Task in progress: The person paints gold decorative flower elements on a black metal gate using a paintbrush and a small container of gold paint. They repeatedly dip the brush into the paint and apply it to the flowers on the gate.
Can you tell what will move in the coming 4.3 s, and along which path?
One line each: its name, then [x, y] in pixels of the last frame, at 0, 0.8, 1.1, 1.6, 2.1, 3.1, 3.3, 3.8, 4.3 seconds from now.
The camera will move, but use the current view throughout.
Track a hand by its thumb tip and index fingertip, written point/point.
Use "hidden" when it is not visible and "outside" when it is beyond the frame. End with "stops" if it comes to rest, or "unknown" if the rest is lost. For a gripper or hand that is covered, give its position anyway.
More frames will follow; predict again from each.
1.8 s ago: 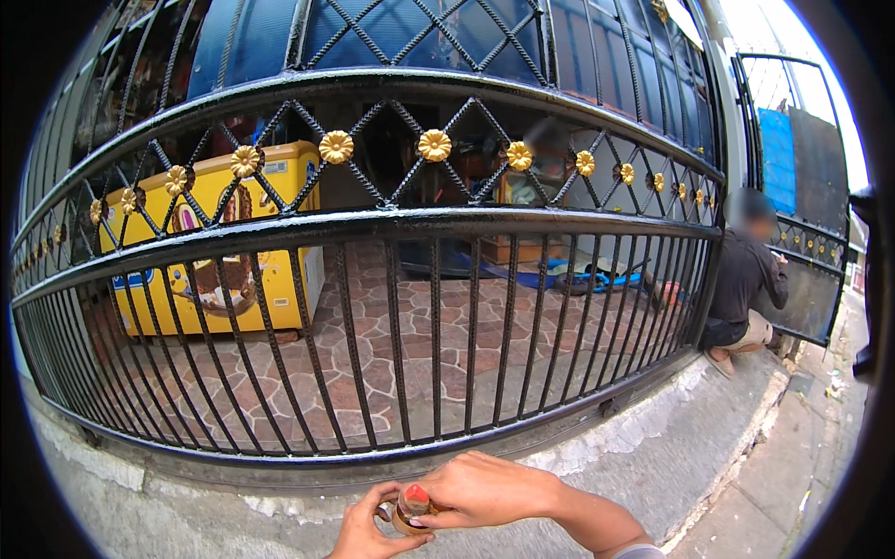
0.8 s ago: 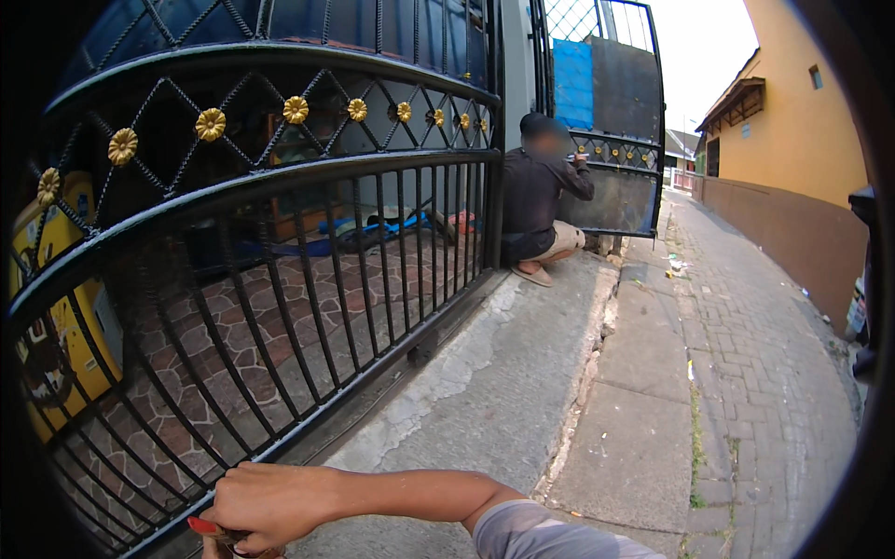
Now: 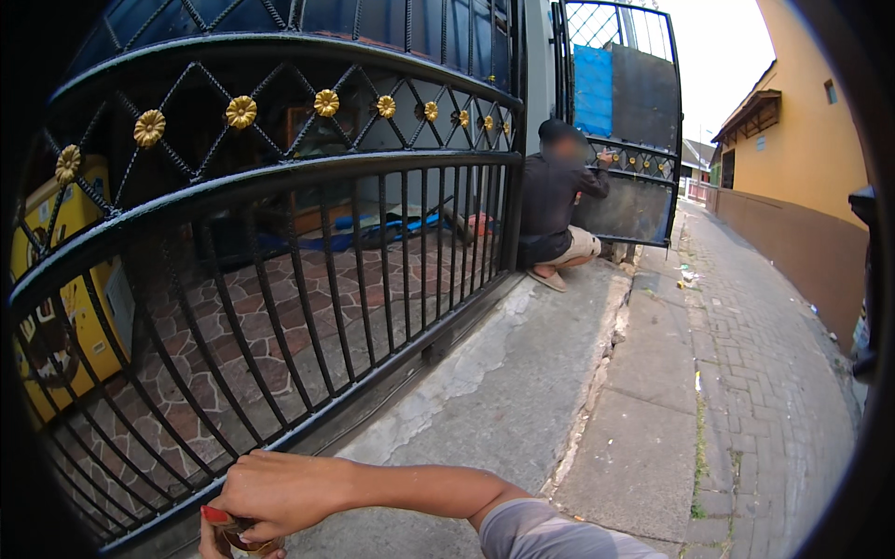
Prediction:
small plastic cup of gold paint: hidden [241, 538] [241, 538] [256, 519] [248, 518] [187, 492] stops
wooden paintbrush with red tip: [224, 521] [220, 521] [220, 520] [234, 467] [233, 453] [219, 399] [222, 396] stops
right hand: [254, 530]/[250, 513] [258, 535]/[251, 513] [255, 536]/[251, 514] [228, 502]/[226, 477] [225, 472]/[228, 449] [213, 386]/[216, 388] stops

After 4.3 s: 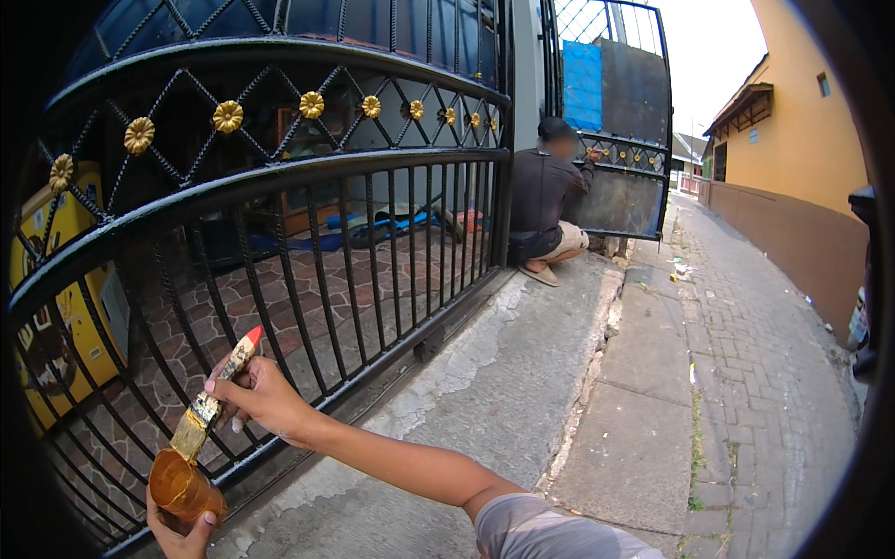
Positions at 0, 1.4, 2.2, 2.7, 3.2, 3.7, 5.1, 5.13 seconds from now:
small plastic cup of gold paint: [185, 489] [184, 489] [186, 486] [202, 479] [197, 472] [179, 451] stops
wooden paintbrush with red tip: [217, 391] hidden [221, 388] [232, 392] [240, 378] [237, 359] [191, 117] [193, 114]
left hand: [210, 512]/[167, 470] [211, 512]/[164, 469] [217, 509]/[174, 463] [232, 508]/[191, 469] [222, 496]/[185, 460] [202, 476]/[172, 439] [191, 484]/[170, 438] [191, 484]/[170, 438]

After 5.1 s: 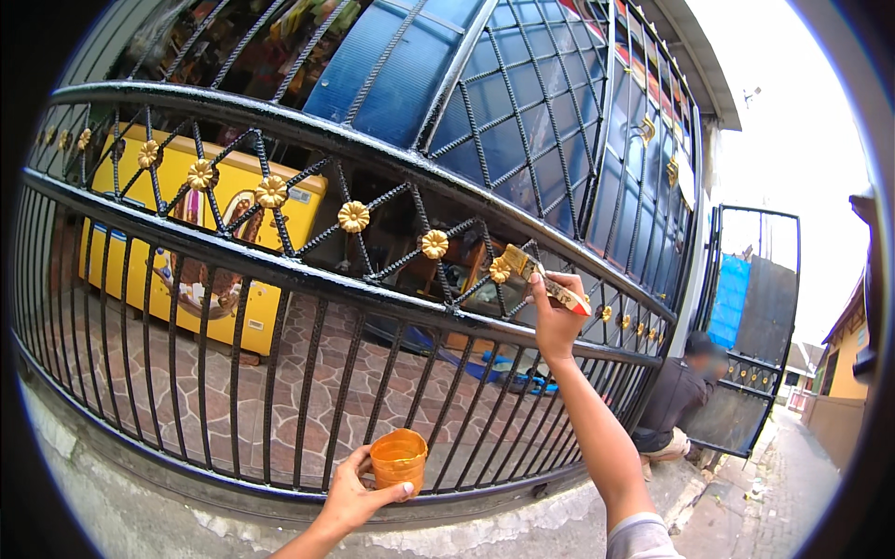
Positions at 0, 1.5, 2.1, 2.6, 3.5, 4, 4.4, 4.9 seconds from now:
small plastic cup of gold paint: [399, 463] [398, 461] [399, 461] [399, 462] [398, 461] [397, 462] [396, 463] [380, 460]
wooden paintbrush with red tip: [543, 279] [540, 275] [548, 279] [542, 277] [538, 279] [529, 293] [546, 275] [541, 277]
left hand: [413, 488]/[390, 451] [412, 485]/[389, 449] [412, 484]/[389, 448] [412, 484]/[389, 449] [411, 485]/[388, 450] [410, 486]/[387, 451] [408, 486]/[388, 452] [390, 481]/[362, 444]

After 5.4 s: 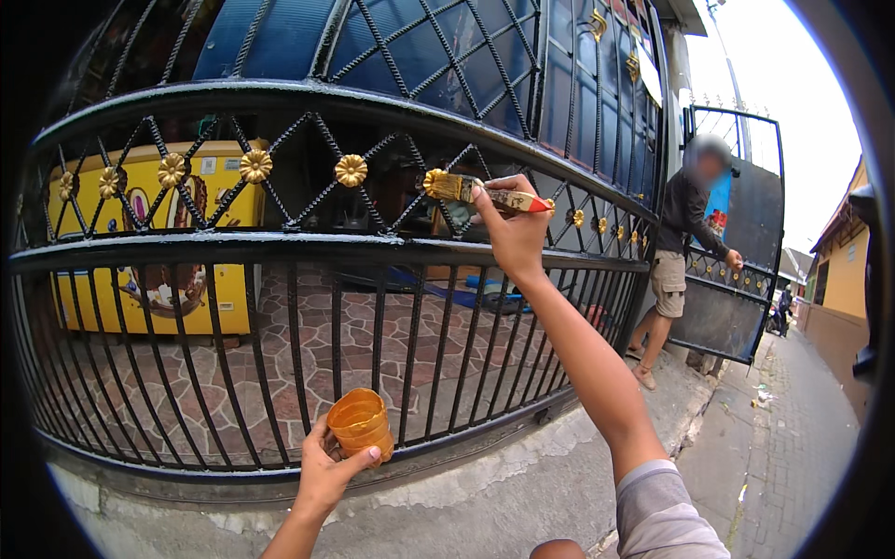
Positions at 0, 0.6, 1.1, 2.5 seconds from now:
wooden paintbrush with red tip: [487, 194] [494, 198] [489, 213] [499, 179]
right hand: [479, 186]/[489, 187] [486, 192]/[496, 194] [479, 208]/[490, 206] [490, 171]/[494, 174]

